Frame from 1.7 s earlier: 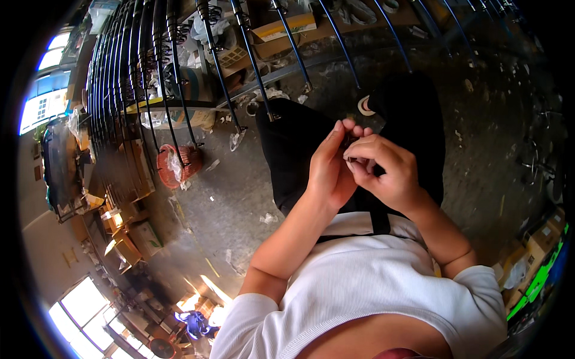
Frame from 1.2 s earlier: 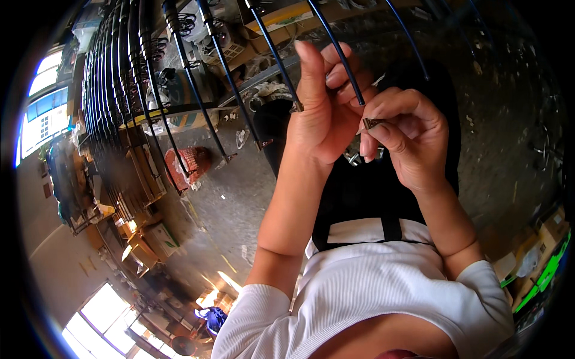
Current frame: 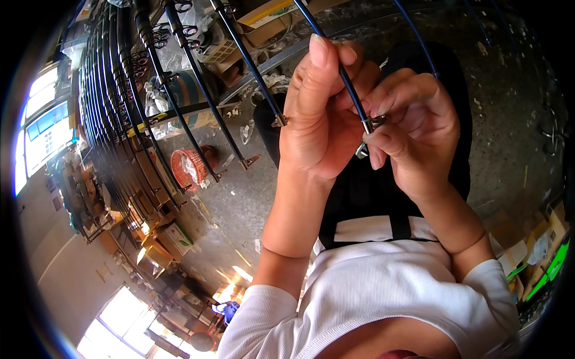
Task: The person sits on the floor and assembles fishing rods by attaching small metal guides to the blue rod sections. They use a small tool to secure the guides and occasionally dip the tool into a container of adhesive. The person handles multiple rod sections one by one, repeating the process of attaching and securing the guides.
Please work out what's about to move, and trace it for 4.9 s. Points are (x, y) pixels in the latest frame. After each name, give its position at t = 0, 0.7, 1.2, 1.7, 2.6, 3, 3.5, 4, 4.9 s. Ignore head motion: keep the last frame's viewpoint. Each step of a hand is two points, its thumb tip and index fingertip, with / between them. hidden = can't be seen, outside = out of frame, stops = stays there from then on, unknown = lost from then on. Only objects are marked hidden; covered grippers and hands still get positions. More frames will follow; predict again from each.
blue fishing rod: (338, 63) (316, 46) stops
blue fishing rod: (418, 36) (418, 36) (418, 36) (418, 36) (396, 29) (389, 31) (371, 25) (344, 26) (344, 26)
small metal tip guide: (371, 124) (350, 104) stops
small metal tip guide: hidden hidden hidden hidden (428, 97) (425, 97) (407, 78) (373, 79) (373, 79)
left hand: (297, 46)/(352, 61) (348, 92)/(378, 93) (362, 86)/(393, 93) (370, 80)/(397, 91) outside/(400, 15) (353, 1)/(404, 25) (336, 1)/(396, 20) (378, 74)/(400, 78) (389, 10)/(415, 23)
right hand: (373, 137)/(386, 103) (374, 129)/(376, 116) (396, 121)/(395, 114) (400, 125)/(405, 115) (427, 103)/(450, 93) (428, 107)/(445, 90) (428, 93)/(436, 72) (408, 109)/(407, 102) (455, 92)/(463, 85)

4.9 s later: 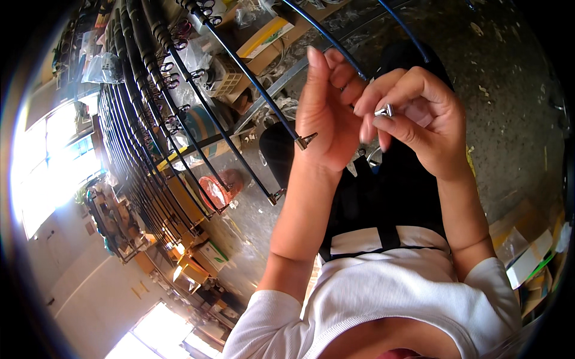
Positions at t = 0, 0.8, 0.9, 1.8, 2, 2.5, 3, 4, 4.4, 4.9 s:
blue fishing rod: (327, 35) (332, 48) (332, 50) (335, 59) (334, 60) (334, 56) (313, 44) stops
blue fishing rod: (404, 27) (404, 27) (404, 27) (404, 27) (404, 27) (404, 27) (404, 27) (381, 16) (388, 18) (387, 22)
small metal tip guide: (385, 111) (384, 117) (386, 118) (380, 113) (380, 115) (370, 101) (353, 92) stops
small metal tip guide: hidden hidden hidden hidden hidden hidden hidden (426, 86) (415, 89) (408, 73)
left hand: (307, 57)/(341, 56) (281, 33)/(327, 33) (282, 36)/(328, 34) (287, 41)/(334, 40) (288, 43)/(336, 43) (292, 49)/(344, 50) (352, 82)/(388, 86) outside outside/(380, 1) (348, 0)/(398, 21)
right hand: (382, 124)/(392, 112) (393, 121)/(393, 106) (391, 122)/(392, 106) (392, 115)/(388, 97) (391, 122)/(397, 88) (396, 111)/(394, 86) (389, 115)/(383, 104) (428, 97)/(442, 77) (416, 97)/(435, 77) (413, 78)/(424, 59)

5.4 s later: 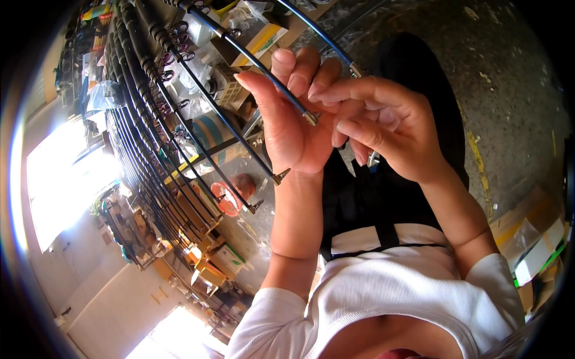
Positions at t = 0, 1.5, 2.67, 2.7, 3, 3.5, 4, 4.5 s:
blue fishing rod: (255, 62) (296, 78) (293, 76) (293, 76) (293, 77) (290, 79) (288, 79) (277, 79)
small metal tip guide: (311, 118) (338, 116) (333, 114) (333, 114) (333, 116) (329, 119) (327, 120) (316, 123)
left hand: (231, 80)/(275, 60) (245, 86)/(261, 75) (245, 77)/(284, 68) (248, 76)/(287, 72) (249, 78)/(289, 76) (250, 78)/(284, 78) (236, 82)/(267, 73) (234, 88)/(269, 73)
right hand: (343, 128)/(329, 99) (344, 121)/(331, 106) (343, 117)/(332, 103) stops

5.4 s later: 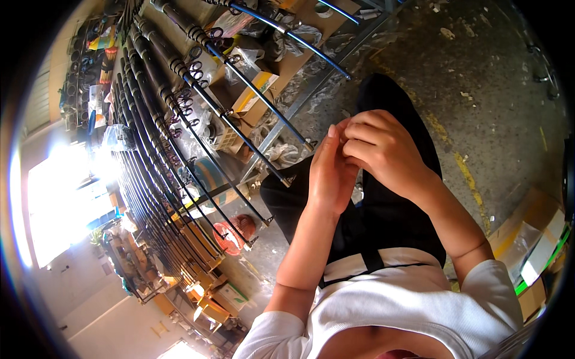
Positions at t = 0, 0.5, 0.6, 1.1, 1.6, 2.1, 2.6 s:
blue fishing rod: (289, 34) (289, 34) (289, 34) (300, 64) (311, 66) (303, 58) (303, 58)
small metal tip guide: hidden (378, 118) (376, 111) (365, 115) (364, 107) (350, 93) (350, 93)
left hand: (330, 129)/(356, 122) (281, 67)/(317, 67) (267, 61)/(311, 54) (273, 57)/(311, 52) (282, 54)/(320, 56) (262, 59)/(316, 40) (323, 99)/(348, 94)
right hand: (355, 153)/(356, 151) (371, 124)/(380, 107) (370, 123)/(384, 102) (358, 126)/(379, 97) (359, 106)/(375, 88) (377, 100)/(376, 80) (367, 133)/(366, 126)

